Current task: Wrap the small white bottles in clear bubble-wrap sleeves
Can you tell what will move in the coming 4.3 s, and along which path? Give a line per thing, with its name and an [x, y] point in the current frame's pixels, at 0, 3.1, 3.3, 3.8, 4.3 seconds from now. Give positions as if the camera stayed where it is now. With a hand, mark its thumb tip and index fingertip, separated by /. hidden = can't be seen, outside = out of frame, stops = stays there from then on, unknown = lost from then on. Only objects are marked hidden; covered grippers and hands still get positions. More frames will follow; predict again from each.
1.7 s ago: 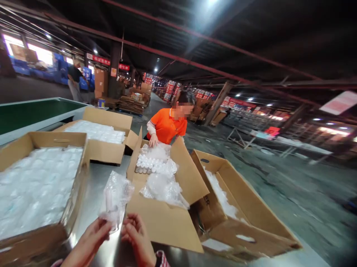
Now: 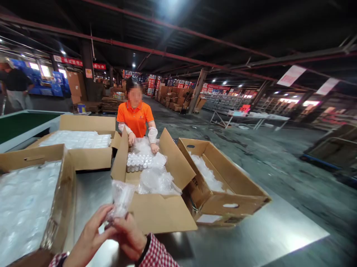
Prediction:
clear bubble-wrap sleeve: [121, 200] [122, 215] [122, 213] [123, 215] [113, 210]
small white bottle: [118, 203] [121, 215] [121, 213] [122, 216] [113, 210]
left hand: [115, 223]/[111, 207] [125, 242]/[122, 228] [123, 244]/[122, 230] [115, 226]/[118, 210] [106, 203]/[113, 200]
right hand: [115, 222]/[109, 211] [120, 222]/[114, 231] [117, 220]/[116, 218] [120, 220]/[118, 222] [136, 205]/[135, 201]

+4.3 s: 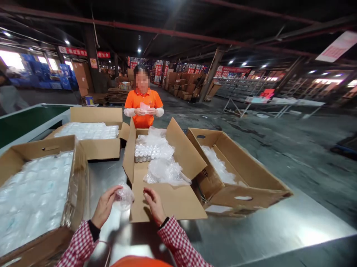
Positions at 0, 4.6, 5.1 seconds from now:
left hand: [116, 191]/[122, 188] [146, 181]/[149, 177] unknown
right hand: [145, 193]/[144, 189] [150, 186]/[147, 175] [151, 153]/[152, 153]

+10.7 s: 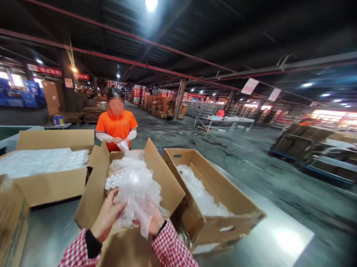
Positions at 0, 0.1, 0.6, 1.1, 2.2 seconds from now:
clear bubble-wrap sleeve: [136, 202] [137, 207] [123, 257] [111, 239] [96, 248]
left hand: [130, 197]/[124, 189] [126, 202]/[119, 196] [116, 241]/[119, 225] [104, 232]/[106, 217] [107, 205]/[106, 212]
right hand: [147, 193]/[129, 200] [155, 199]/[139, 201] [115, 230]/[119, 230] [103, 206]/[99, 222] [130, 200]/[135, 190]

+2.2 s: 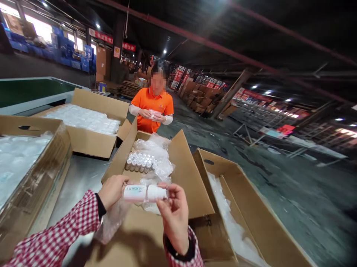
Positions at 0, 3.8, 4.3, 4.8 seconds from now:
clear bubble-wrap sleeve: hidden [149, 189] [159, 186] [145, 220]
right hand: [157, 196]/[164, 187] [152, 188]/[152, 186] [174, 179]/[170, 177] [167, 203]/[164, 201]

